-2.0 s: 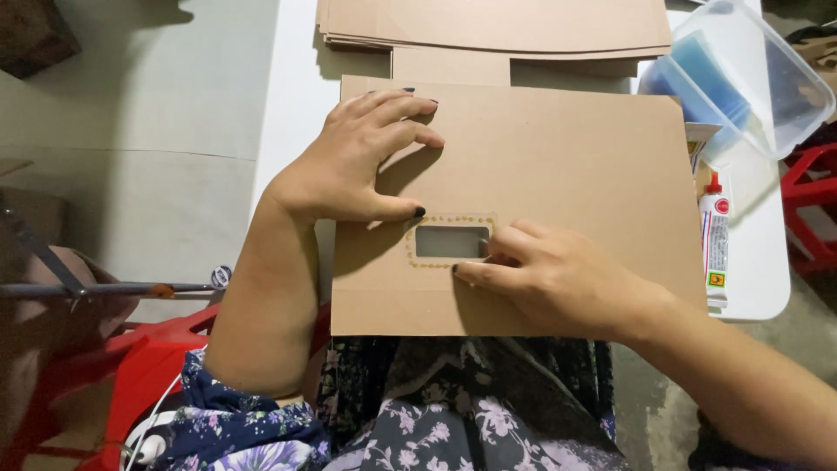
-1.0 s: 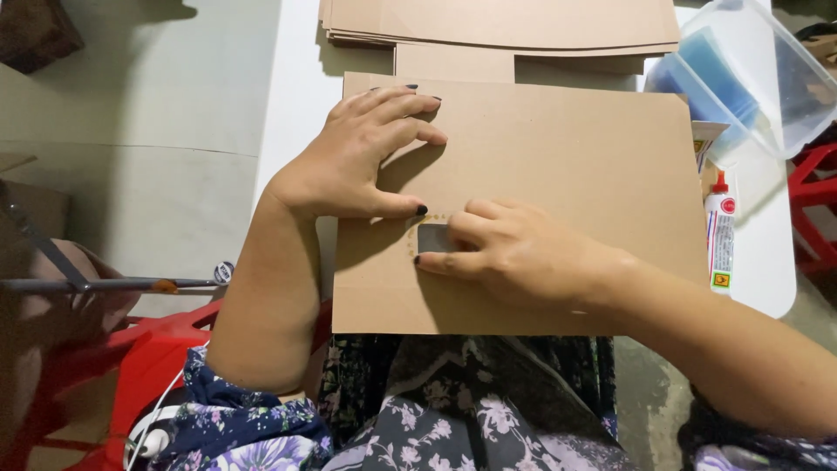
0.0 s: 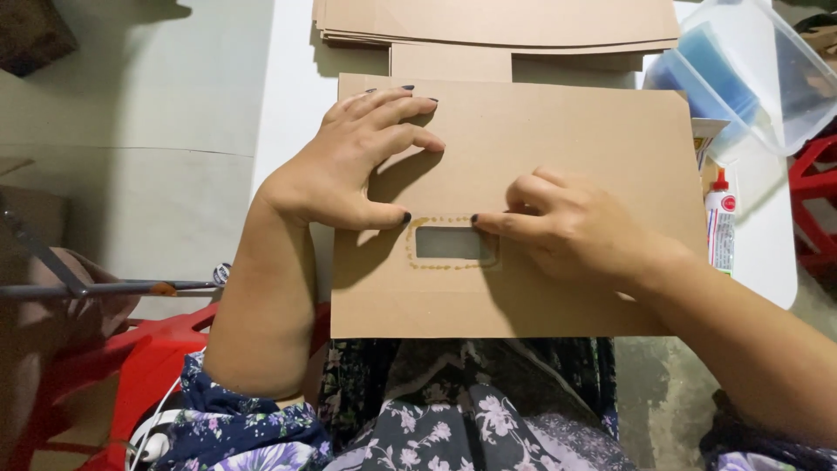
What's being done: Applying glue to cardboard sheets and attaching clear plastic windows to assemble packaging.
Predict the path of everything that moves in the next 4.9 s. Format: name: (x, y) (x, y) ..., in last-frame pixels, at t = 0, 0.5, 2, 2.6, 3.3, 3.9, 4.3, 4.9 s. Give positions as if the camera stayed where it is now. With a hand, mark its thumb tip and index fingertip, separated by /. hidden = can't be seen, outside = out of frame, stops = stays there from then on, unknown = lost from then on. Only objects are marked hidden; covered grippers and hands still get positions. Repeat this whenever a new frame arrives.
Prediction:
left hand: (399, 218)/(440, 151) (400, 216)/(441, 151) (415, 219)/(440, 155) (466, 283)/(478, 268) (394, 270)/(398, 271) (477, 284)/(458, 282) (449, 274)/(447, 278) (469, 277)/(477, 275)
right hand: (510, 225)/(480, 220) (482, 230)/(453, 222) (526, 273)/(502, 261) stops

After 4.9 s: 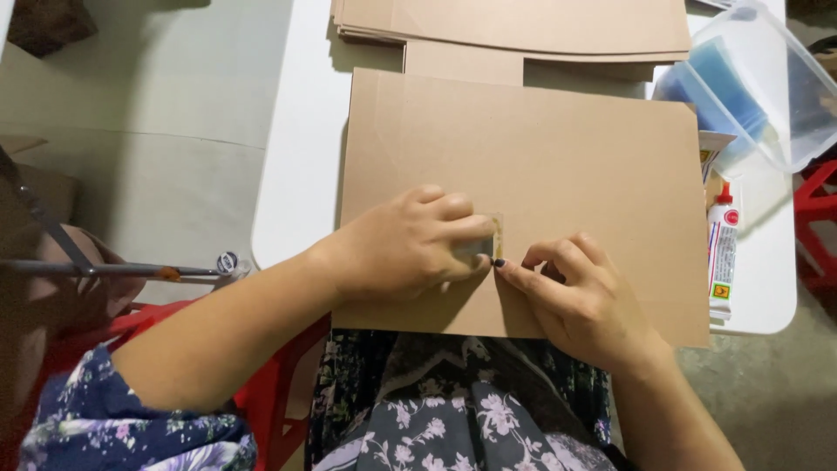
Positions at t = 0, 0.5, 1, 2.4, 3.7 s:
brown cardboard sheet with clear window: (521, 211) (525, 212) (527, 210) (522, 211) (603, 56)
left hand: (468, 271)/(476, 271) (417, 257)/(420, 261) (389, 220)/(402, 220) (367, 240)/(329, 174) (339, 180)/(344, 178)
right hand: (525, 277)/(501, 262) (529, 276)/(504, 264) (529, 277)/(506, 265) (680, 273)/(724, 239) (791, 192)/(804, 176)

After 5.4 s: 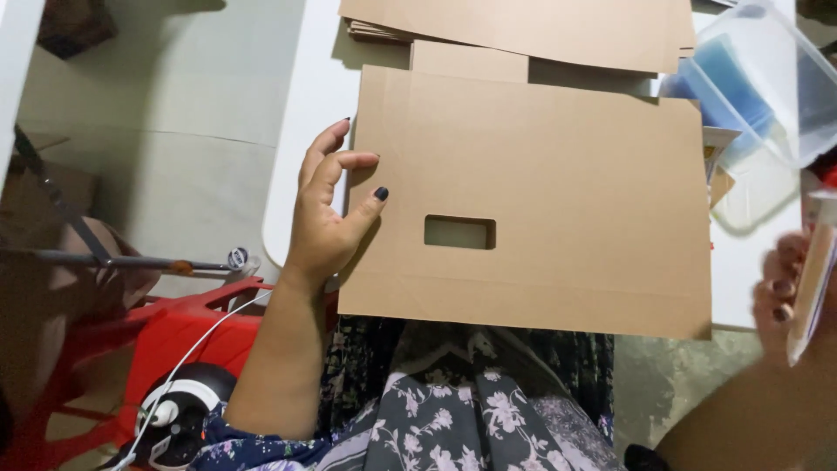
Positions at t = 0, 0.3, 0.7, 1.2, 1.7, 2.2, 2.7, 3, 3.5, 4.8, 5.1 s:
Castol glue tube with red nozzle: (815, 275) (794, 232) (694, 161) (469, 167) (449, 196) (444, 195) (447, 179) (453, 169) (469, 161) (541, 164) (557, 168)
right hand: (829, 264)/(814, 238) (815, 243)/(825, 200) (707, 147)/(680, 152) (437, 186)/(438, 196) (417, 219)/(422, 223) (415, 215)/(427, 211) (419, 201)/(426, 196) (428, 189)/(434, 190) (439, 183)/(448, 184) (509, 177)/(508, 189) (518, 180)/(516, 193)

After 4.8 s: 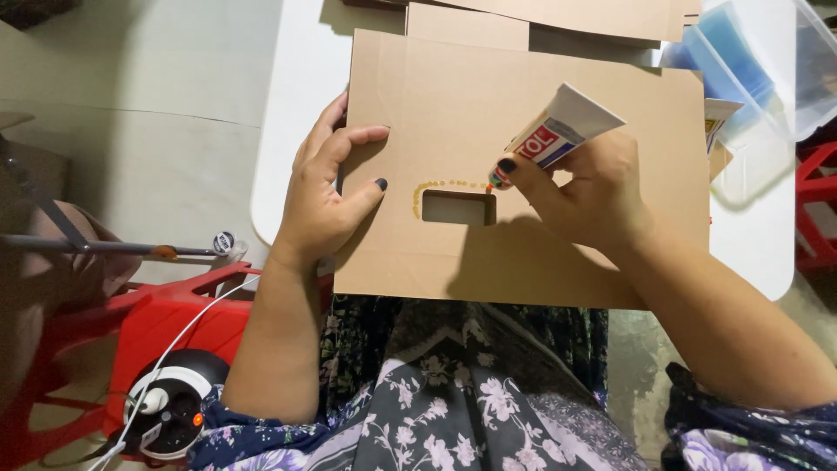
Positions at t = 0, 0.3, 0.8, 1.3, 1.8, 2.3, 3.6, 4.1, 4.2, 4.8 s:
Castol glue tube with red nozzle: (549, 136) (566, 140) (572, 174) (567, 197) (537, 199) (503, 199) (443, 186) (485, 180) (550, 156) (592, 185)
right hand: (512, 152)/(511, 165) (521, 155)/(519, 169) (522, 192)/(521, 193) (518, 219)/(518, 217) (498, 221)/(491, 217) (472, 224)/(462, 215) (415, 214)/(416, 199) (447, 217)/(441, 198) (500, 193)/(483, 185) (543, 207)/(540, 196)

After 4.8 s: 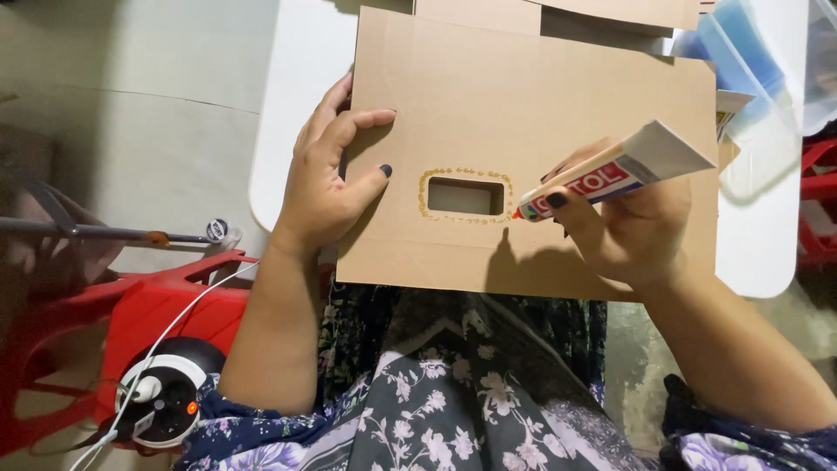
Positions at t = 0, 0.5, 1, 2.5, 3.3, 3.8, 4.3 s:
Castol glue tube with red nozzle: (608, 174) (583, 185) (544, 189) (505, 183) (645, 162) (778, 253) outside
right hand: (557, 196)/(553, 185) (531, 206)/(522, 204) (500, 211)/(493, 204) (463, 209)/(461, 200) (594, 193)/(581, 173) unknown

